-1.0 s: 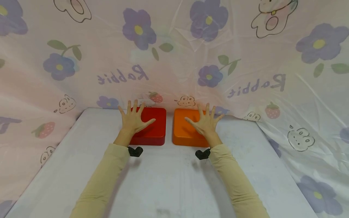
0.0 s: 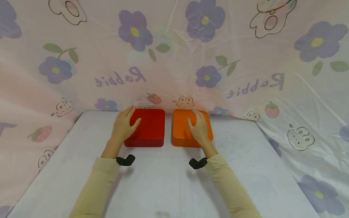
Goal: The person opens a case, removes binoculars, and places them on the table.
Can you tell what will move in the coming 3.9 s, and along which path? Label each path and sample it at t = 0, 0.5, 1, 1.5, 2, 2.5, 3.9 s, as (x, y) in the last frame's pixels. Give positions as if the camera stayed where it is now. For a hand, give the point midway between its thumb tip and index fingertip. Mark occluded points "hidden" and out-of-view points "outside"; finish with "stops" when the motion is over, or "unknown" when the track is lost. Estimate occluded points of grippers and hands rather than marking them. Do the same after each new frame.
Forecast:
left hand: (139, 113) (130, 118) (124, 123) (124, 126) stops
right hand: (192, 114) (180, 123) (164, 131) (164, 132) (162, 133) (163, 131) (164, 129)

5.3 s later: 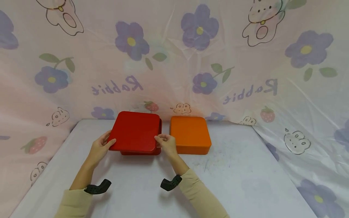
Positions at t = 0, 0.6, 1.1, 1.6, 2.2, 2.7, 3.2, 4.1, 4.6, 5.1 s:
red square lid: (135, 131) (133, 136) (130, 139) (124, 145) (119, 150) (114, 156) (109, 159) (99, 167) (93, 173) (89, 178)
left hand: (114, 135) (111, 139) (108, 142) (100, 146) (93, 151) (88, 158) (80, 161) (70, 170) (67, 175) (62, 178)
right hand: (156, 138) (155, 140) (153, 144) (148, 149) (143, 155) (139, 160) (134, 163) (125, 172) (120, 176) (116, 181)

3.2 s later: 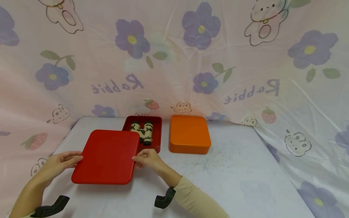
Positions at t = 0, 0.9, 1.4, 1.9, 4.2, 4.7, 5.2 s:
red square lid: (108, 157) (98, 165) (92, 170) (88, 175) (82, 179) stops
left hand: (80, 157) (70, 167) (67, 171) (62, 174) unknown
right hand: (133, 161) (124, 170) (118, 174) (115, 179) (106, 183) stops

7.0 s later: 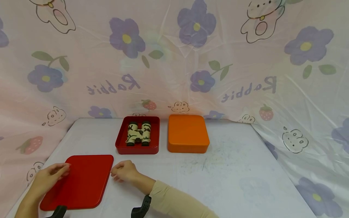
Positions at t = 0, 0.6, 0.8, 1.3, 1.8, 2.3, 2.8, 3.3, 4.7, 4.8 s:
left hand: (68, 166) (78, 161) (83, 160) (92, 155) (101, 149) (109, 142) (118, 137) (124, 133) (128, 128) (128, 128)
right hand: (111, 173) (119, 161) (122, 156) (131, 148) (139, 141) (144, 135) (148, 131) (149, 129) stops

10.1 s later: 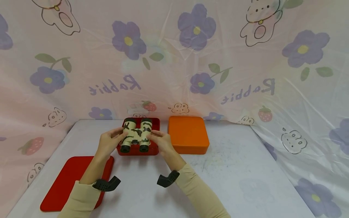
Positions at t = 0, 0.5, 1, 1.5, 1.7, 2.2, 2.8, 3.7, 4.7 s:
camouflage binoculars: (136, 134) (135, 138) (134, 140) (132, 146) (132, 148) (133, 153) (132, 159) (133, 166) (133, 173)
left hand: (125, 130) (124, 133) (122, 135) (120, 142) (120, 143) (120, 149) (121, 155) (122, 162) (123, 168)
right hand: (149, 133) (148, 137) (147, 139) (146, 144) (147, 146) (147, 152) (147, 158) (147, 166) (146, 173)

